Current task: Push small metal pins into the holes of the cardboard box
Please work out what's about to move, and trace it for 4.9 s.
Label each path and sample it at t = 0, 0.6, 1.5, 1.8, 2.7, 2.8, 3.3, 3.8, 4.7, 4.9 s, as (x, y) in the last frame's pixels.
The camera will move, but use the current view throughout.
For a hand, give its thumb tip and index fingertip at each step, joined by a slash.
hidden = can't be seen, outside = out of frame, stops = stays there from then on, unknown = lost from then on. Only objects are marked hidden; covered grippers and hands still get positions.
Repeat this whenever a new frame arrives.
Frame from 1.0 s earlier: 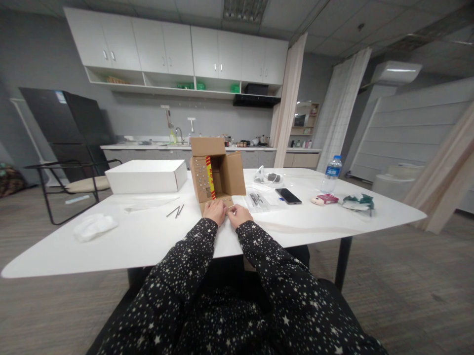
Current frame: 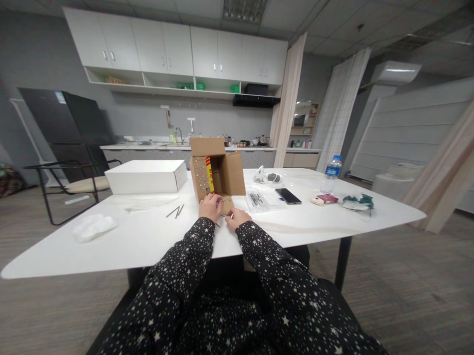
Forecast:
left hand: (220, 201)/(222, 200) (224, 205)/(226, 205) (225, 209)/(227, 209) (223, 207)/(224, 206) (224, 208)/(224, 207) stops

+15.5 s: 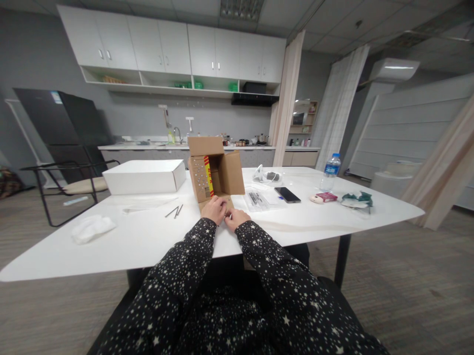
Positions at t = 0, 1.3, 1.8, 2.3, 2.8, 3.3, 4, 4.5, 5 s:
left hand: (225, 204)/(226, 204) (216, 199)/(217, 198) (203, 198)/(203, 197) (206, 200)/(204, 201) (207, 203)/(205, 204) (207, 203)/(205, 204) (207, 204)/(205, 204) (204, 195)/(203, 195) (202, 195)/(206, 193)

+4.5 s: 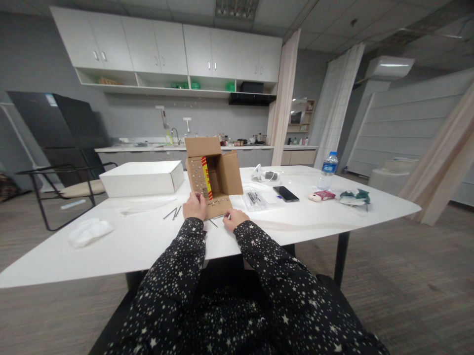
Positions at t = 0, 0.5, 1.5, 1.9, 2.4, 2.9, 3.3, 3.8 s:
thin metal pin: (214, 223) (214, 223) (214, 223) (214, 223) (214, 223) (215, 224) (217, 222) (210, 203)
left hand: (202, 196)/(201, 196) (200, 196)/(204, 194) (207, 199)/(209, 202) (208, 200)/(209, 202) (209, 204)/(209, 200) (210, 221)/(215, 219) (214, 221)/(215, 221) (208, 206)/(209, 205)
right hand: (225, 218)/(225, 219) (225, 218)/(225, 219) (225, 219)/(225, 219) (225, 219)/(225, 219) (226, 218)/(226, 218) (239, 212)/(235, 208) (236, 214)/(234, 210) (233, 215)/(232, 210)

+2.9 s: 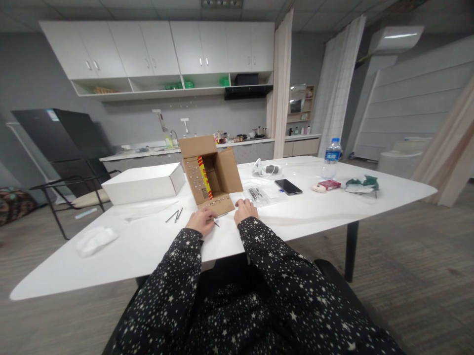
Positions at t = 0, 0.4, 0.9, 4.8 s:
thin metal pin: (216, 224) (219, 221) (210, 204) (217, 197)
left hand: (212, 221)/(217, 219) (216, 221)/(216, 221) (208, 206)/(209, 206) (214, 201)/(218, 200)
right hand: (240, 210)/(236, 206) (237, 212)/(235, 208) (234, 214)/(233, 209) (280, 186)/(292, 181)

